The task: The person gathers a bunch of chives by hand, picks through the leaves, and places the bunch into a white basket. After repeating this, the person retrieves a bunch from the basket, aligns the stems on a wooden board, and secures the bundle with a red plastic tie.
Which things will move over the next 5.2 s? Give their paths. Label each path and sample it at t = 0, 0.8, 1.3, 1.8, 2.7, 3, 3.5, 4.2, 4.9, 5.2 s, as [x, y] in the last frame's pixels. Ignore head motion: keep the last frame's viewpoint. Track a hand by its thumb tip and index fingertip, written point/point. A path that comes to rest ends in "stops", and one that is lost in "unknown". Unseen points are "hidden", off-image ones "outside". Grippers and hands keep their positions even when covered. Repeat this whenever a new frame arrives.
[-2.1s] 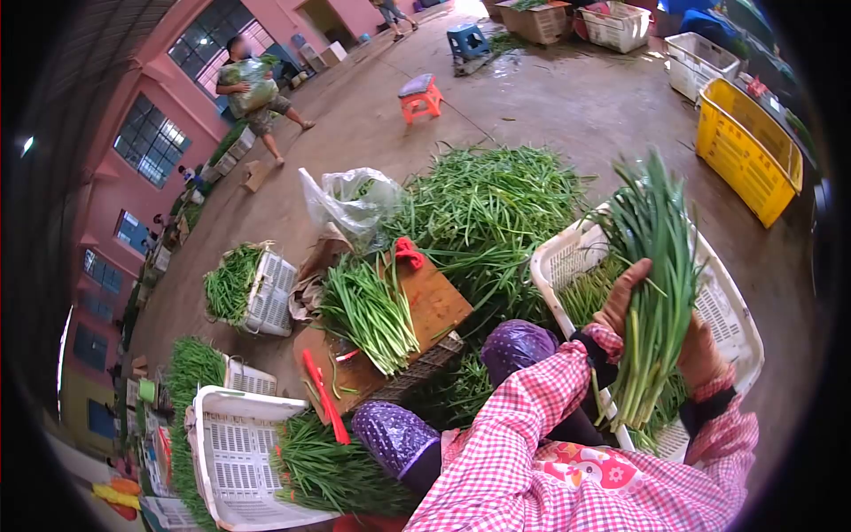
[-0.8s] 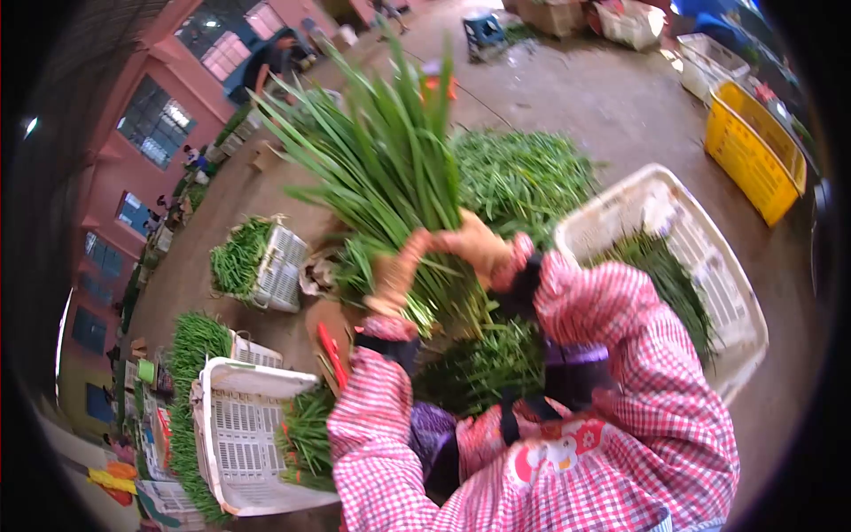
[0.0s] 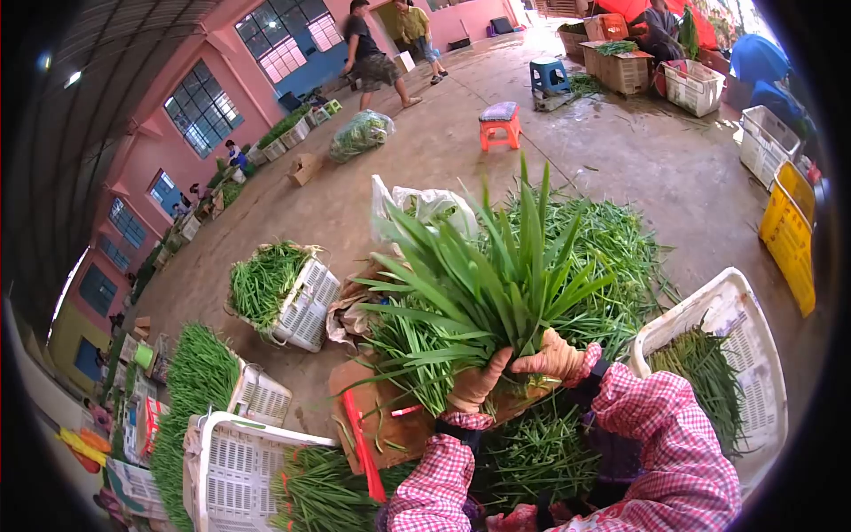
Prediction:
bunch of green chives: [499, 299] [535, 308] [498, 311] [428, 398] outside outside outside outside outside outside
left hand: [508, 350]/[496, 327] [551, 344]/[525, 302] [528, 339]/[511, 319] [470, 419]/[463, 395] outside outside outside outside outside outside
right hand: [513, 372]/[503, 328] [543, 348]/[523, 339] [507, 357]/[491, 320] [474, 434]/[448, 416] [515, 482]/[516, 470] [545, 461]/[525, 442] outside [446, 513]/[445, 524] [549, 489]/[539, 474] [478, 509]/[468, 498]

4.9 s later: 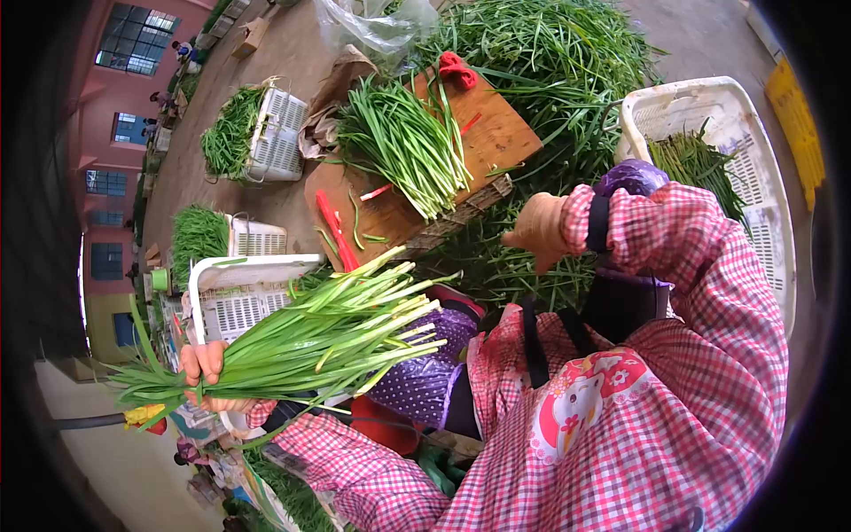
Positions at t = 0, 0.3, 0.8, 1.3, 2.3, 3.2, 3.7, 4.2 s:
bunch of green chives: [299, 348] [297, 347] [286, 355] [305, 323] [323, 273] [341, 278] [323, 313] [330, 321]
left hand: [194, 390]/[197, 378] [192, 383]/[202, 379] [185, 386]/[198, 380] [198, 365]/[203, 351] [255, 344]/[258, 325] [260, 351]/[263, 335] [223, 361]/[231, 356] [224, 360]/[231, 354]
right hand: [539, 269]/[525, 249] [442, 281]/[431, 269] [433, 284]/[436, 290] [531, 262]/[508, 232] [406, 218]/[398, 208] [401, 226]/[400, 246] [541, 230]/[522, 225] [439, 256]/[422, 233]

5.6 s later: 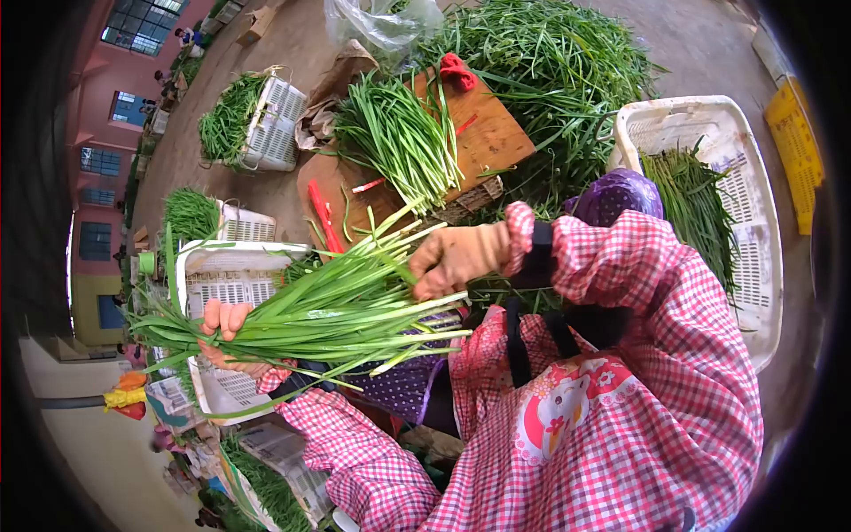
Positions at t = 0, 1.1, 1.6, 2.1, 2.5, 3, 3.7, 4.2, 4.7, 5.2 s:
bunch of green chives: [319, 313] [293, 333] [319, 340] [313, 327] [310, 322] [312, 318] [306, 306] [293, 316] [308, 313] [306, 302]
left hand: [203, 337]/[212, 331] [185, 371]/[187, 361] [201, 386]/[189, 365] [191, 345]/[201, 350] [189, 352]/[196, 348] [194, 345]/[209, 346] [183, 335]/[196, 332] [179, 353]/[188, 347] [182, 350]/[186, 339] [181, 340]/[189, 331]
right hand: [419, 293]/[427, 298] [521, 222]/[511, 221] [405, 262]/[388, 257] [459, 205]/[461, 206] [440, 273]/[430, 253] [409, 261]/[410, 268] [456, 202]/[450, 213] [528, 185]/[519, 174] [447, 286]/[427, 269] [424, 261]/[416, 256]

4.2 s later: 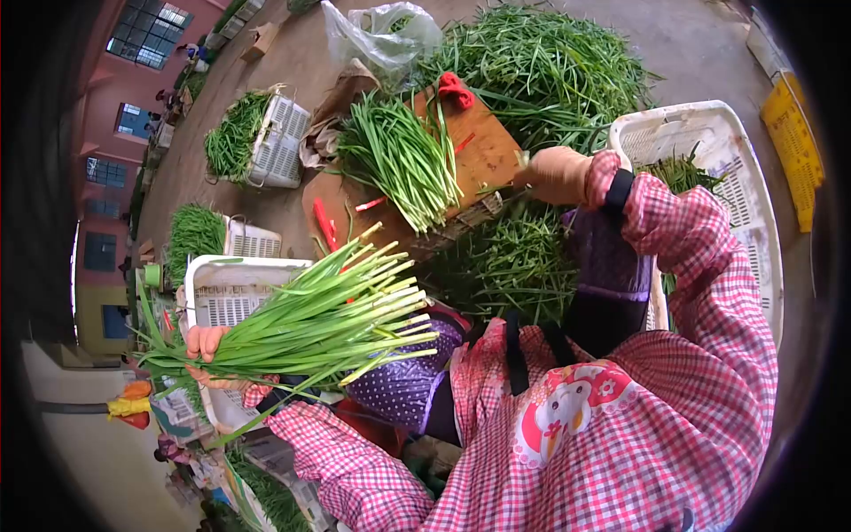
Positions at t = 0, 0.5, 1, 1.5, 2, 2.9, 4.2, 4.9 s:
bunch of green chives: [299, 329] [314, 325] [312, 315] [319, 315] [328, 315] [284, 313] [292, 324] [296, 315]
left hand: [190, 362]/[199, 356] [194, 358]/[198, 348] [193, 349]/[201, 341] [200, 349]/[211, 340] [206, 323]/[215, 328] [171, 330]/[180, 316] [186, 344]/[196, 332] [193, 346]/[202, 334]
right hand: [523, 201]/[514, 191] [444, 300]/[425, 284] [423, 276]/[416, 271] [416, 277]/[413, 271] [419, 287]/[415, 267] [449, 316]/[440, 300] [399, 303]/[403, 312] [415, 291]/[406, 292]

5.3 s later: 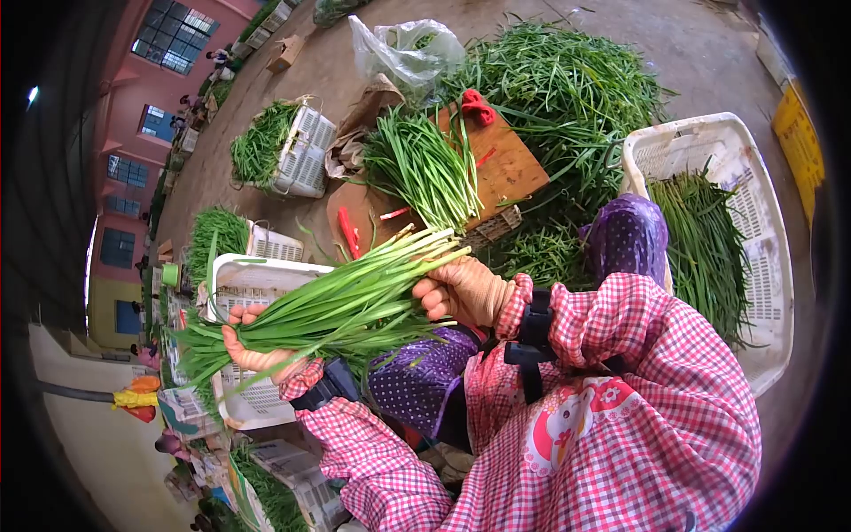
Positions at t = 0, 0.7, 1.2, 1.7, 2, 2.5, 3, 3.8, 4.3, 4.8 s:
bunch of green chives: [330, 306] [334, 293] [331, 300] [321, 307] [322, 304] [322, 305] [332, 297] [293, 305] [275, 245] [369, 220]
left hand: [223, 325]/[236, 314] [233, 310]/[242, 299] [236, 297]/[245, 289] [223, 322]/[231, 312] [226, 322]/[237, 312] [221, 321]/[229, 313] [225, 312]/[233, 297] [198, 317]/[206, 309] [276, 212]/[279, 213] [370, 206]/[379, 197]
right hand: [428, 266]/[413, 269] [448, 282]/[440, 272] [430, 275]/[427, 273] [526, 278]/[521, 269] [457, 286]/[448, 280] [439, 286]/[443, 273] [419, 296]/[423, 298] [520, 279]/[519, 272] [378, 317]/[355, 211] [383, 245]/[371, 221]

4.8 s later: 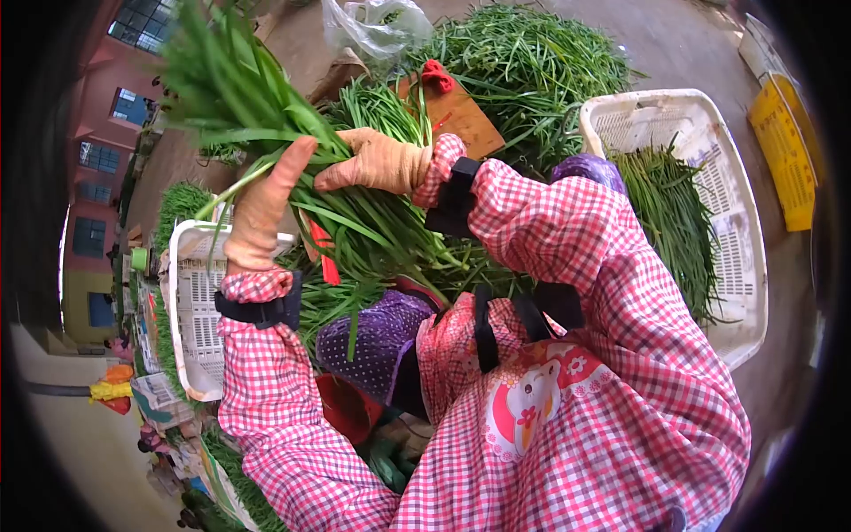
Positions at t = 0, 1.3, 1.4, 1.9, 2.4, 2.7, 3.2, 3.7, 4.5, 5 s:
bunch of green chives: [306, 160] [263, 267] [256, 270] [251, 252] [258, 251] [262, 252] [264, 257] [272, 260] [268, 267] [265, 259]
left hand: [303, 140]/[317, 138] [175, 255]/[194, 246] [171, 263]/[188, 251] [177, 265]/[195, 259] [183, 262]/[200, 259] [187, 263]/[204, 259] [187, 270]/[207, 267] [195, 274]/[212, 267] [188, 279]/[202, 270] [186, 261]/[196, 258]
right hand: [318, 185]/[310, 165] [474, 209]/[480, 203] [488, 216]/[491, 202] [356, 277]/[350, 250] [440, 248]/[429, 239] [346, 225]/[343, 228] [457, 240]/[460, 242] [339, 200]/[337, 213] [485, 232]/[480, 227] [356, 198]/[352, 210]

